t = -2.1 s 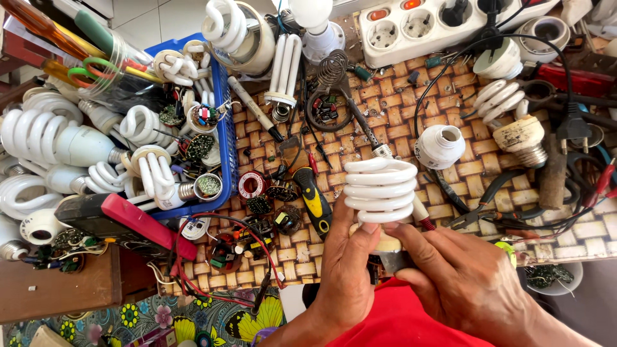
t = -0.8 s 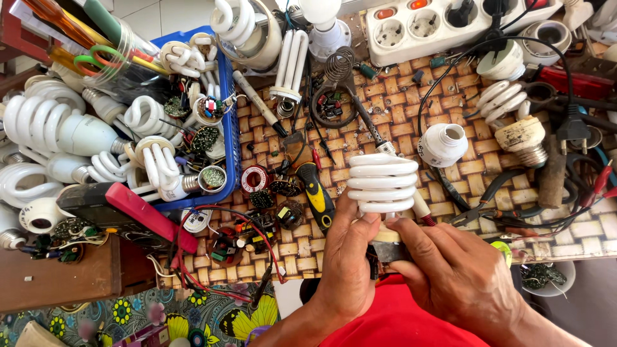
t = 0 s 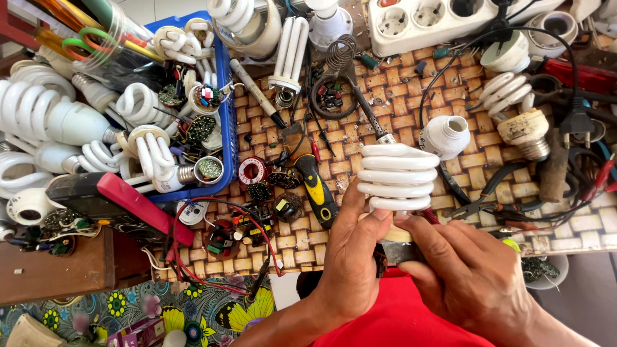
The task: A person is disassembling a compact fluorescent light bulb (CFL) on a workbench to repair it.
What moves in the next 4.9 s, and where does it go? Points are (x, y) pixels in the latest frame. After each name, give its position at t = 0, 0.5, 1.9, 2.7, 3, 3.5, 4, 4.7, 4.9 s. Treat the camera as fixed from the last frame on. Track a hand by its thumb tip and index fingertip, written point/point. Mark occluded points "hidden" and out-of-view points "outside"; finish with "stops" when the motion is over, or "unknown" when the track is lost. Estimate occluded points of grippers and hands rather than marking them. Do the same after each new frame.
white spiral CFL bulb with exposed circuit board: (396, 189) (387, 184) (405, 192) (393, 186) (403, 187) (418, 191) (402, 192) (399, 190) (402, 195)
utility knife with lime-green handle: (432, 251) (438, 249) (443, 256) (489, 238) (448, 251) (466, 249) (448, 256) (442, 259) (444, 262)
left hand: (387, 206)/(402, 174) (383, 200)/(392, 163) (385, 217)/(398, 169) (377, 202)/(395, 165) (400, 210)/(407, 182) (387, 205)/(400, 170) (390, 215)/(405, 188) (387, 215)/(402, 181) (387, 220)/(400, 175)
right hand: (405, 268)/(405, 218) (434, 258)/(417, 214) (417, 275)/(412, 218) (501, 252)/(470, 205) (415, 269)/(418, 215) (435, 241)/(438, 222) (440, 276)/(425, 220) (427, 274)/(419, 222) (429, 279)/(417, 225)

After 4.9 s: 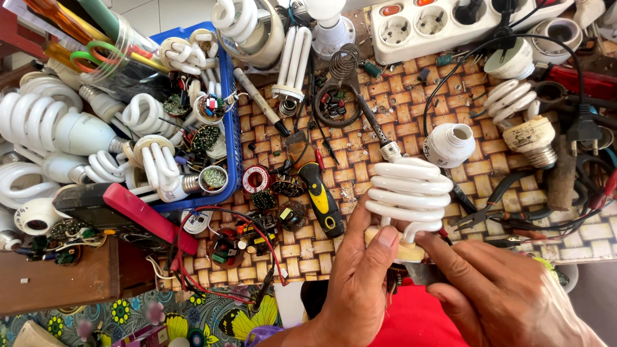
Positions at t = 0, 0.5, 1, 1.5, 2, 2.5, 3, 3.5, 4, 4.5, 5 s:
white spiral CFL bulb with exposed circuit board: (407, 204) (404, 204) (407, 197) (414, 203) (404, 202) (400, 197) (412, 199) (414, 204) (407, 200) (417, 197) (416, 200)
utility knife with lime-green handle: (450, 272) (446, 270) (448, 265) (450, 267) (444, 266) (450, 265) (454, 267) (452, 270) (454, 252) (470, 253) (457, 261)
left hand: (392, 230)/(405, 184) (388, 229)/(403, 189) (388, 216)/(408, 194) (393, 221)/(416, 193) (385, 226)/(402, 186) (383, 219)/(404, 186) (391, 214)/(412, 183) (389, 225)/(414, 199) (381, 220)/(405, 207) (388, 225)/(388, 173) (376, 210)/(399, 212)
right hand: (435, 289)/(423, 234) (417, 287)/(420, 230) (442, 282)/(427, 226) (427, 286)/(423, 230) (413, 286)/(418, 229) (441, 284)/(424, 223) (431, 280)/(430, 228) (425, 287)/(428, 234) (465, 270)/(432, 228) (445, 249)/(440, 234) (430, 257)/(429, 233)

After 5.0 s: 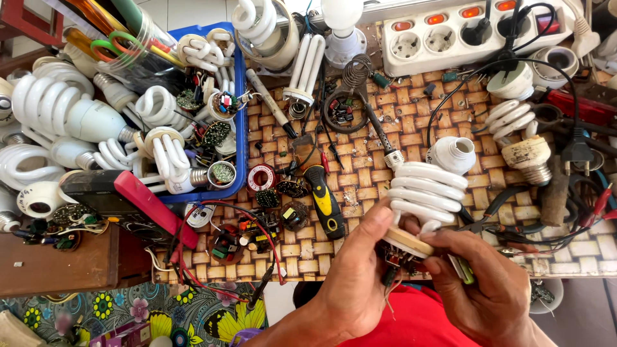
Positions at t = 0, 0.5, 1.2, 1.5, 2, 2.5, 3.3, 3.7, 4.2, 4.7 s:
white spiral CFL bulb with exposed circuit board: (423, 206) (408, 200) (413, 199) (412, 202) (403, 199) (402, 197) (422, 207) (419, 210) (412, 208) (404, 206)
utility knife with lime-green handle: (460, 267) (445, 272) (442, 268) (441, 269) (436, 264) (443, 268) stops
left hand: (386, 213)/(407, 217) (386, 217)/(396, 182) (380, 214)/(396, 175) (369, 222)/(379, 186) (371, 226)/(368, 183) (382, 218)/(404, 190) (394, 216)/(420, 194) (387, 222)/(401, 189) (382, 229)/(382, 191) (378, 235)/(368, 189)
right hand: (434, 262)/(434, 239) (433, 284)/(424, 231) (428, 281)/(417, 227) (418, 279)/(410, 228) (416, 273)/(408, 228) (435, 282)/(423, 229) (427, 286)/(421, 230) (421, 288)/(411, 234) (415, 283)/(410, 232) (415, 281)/(413, 233)

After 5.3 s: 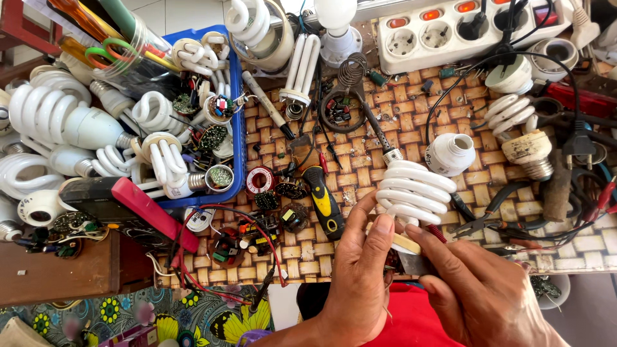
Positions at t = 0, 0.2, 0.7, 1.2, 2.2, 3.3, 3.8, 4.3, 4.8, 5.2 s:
utility knife with lime-green handle: (443, 266) (443, 266) (445, 268) (443, 268) (439, 268) (457, 281) (450, 273) (449, 273) stops
left hand: (384, 218)/(393, 190) (388, 216)/(403, 184) (391, 220)/(396, 185) (381, 224)/(384, 184) (374, 234)/(364, 188) (393, 214)/(420, 219) (388, 210)/(411, 200) (388, 212)/(412, 198) (386, 212)/(415, 199) (384, 221)/(406, 192)
right hand: (426, 282)/(419, 230) (428, 282)/(421, 230) (429, 284)/(422, 231) (424, 284)/(412, 230) (413, 282)/(413, 230) (436, 265)/(433, 242) (434, 285)/(428, 237) (428, 284)/(425, 234) (431, 288)/(425, 241) (428, 291)/(423, 242)

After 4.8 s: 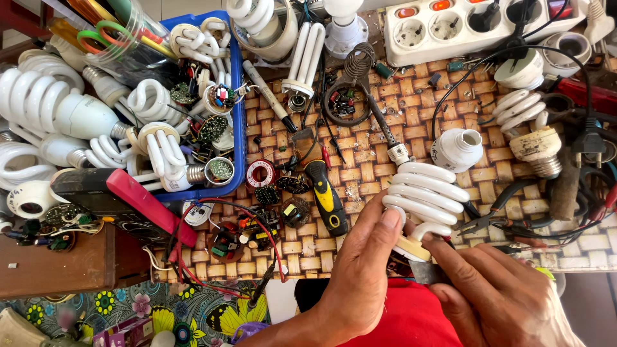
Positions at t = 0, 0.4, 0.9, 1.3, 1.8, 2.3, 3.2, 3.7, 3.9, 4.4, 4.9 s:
utility knife with lime-green handle: (456, 275) (455, 277) (450, 267) (453, 271) (454, 272) (455, 274) (451, 266) (454, 273) (449, 268) stops
left hand: (394, 210)/(424, 197) (392, 219)/(414, 190) (389, 222)/(403, 185) (402, 217)/(396, 183) (401, 214)/(410, 185) (392, 227)/(393, 185) (389, 211)/(397, 179) (390, 224)/(390, 184) (387, 225)/(380, 180) (390, 213)/(387, 177) (392, 211)/(392, 174)
right hand: (436, 287)/(432, 239) (433, 290)/(429, 241) (439, 283)/(428, 234) (436, 287)/(434, 236) (436, 286)/(433, 240) (433, 290)/(429, 239) (435, 279)/(432, 232) (432, 288)/(428, 241) (425, 281)/(425, 232) (433, 278)/(429, 231) (433, 281)/(430, 233)

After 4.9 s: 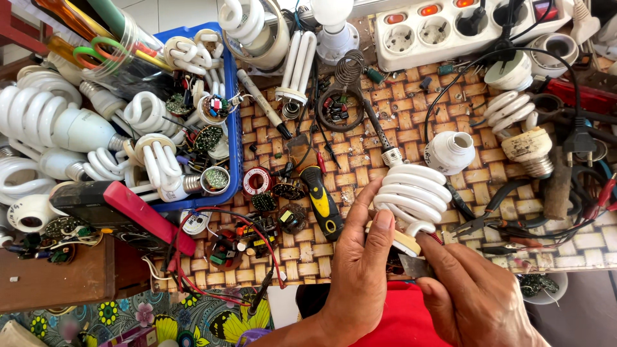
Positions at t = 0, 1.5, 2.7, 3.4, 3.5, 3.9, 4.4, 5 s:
white spiral CFL bulb with exposed circuit board: (410, 206) (396, 207) (404, 208) (396, 211) (394, 209) (388, 204) (396, 210) (390, 211)
left hand: (384, 216)/(384, 179) (373, 236)/(358, 187) (376, 219)/(377, 182) (364, 238)/(359, 189) (367, 239)/(358, 190) (362, 227)/(356, 182) (382, 229)/(370, 190) (361, 233)/(361, 189)
right hand: (427, 285)/(423, 236) (419, 282)/(414, 235) (421, 281)/(416, 237) (416, 288)/(413, 235) (412, 286)/(412, 234) (455, 259)/(417, 231) (424, 289)/(417, 241) (415, 285)/(411, 234)

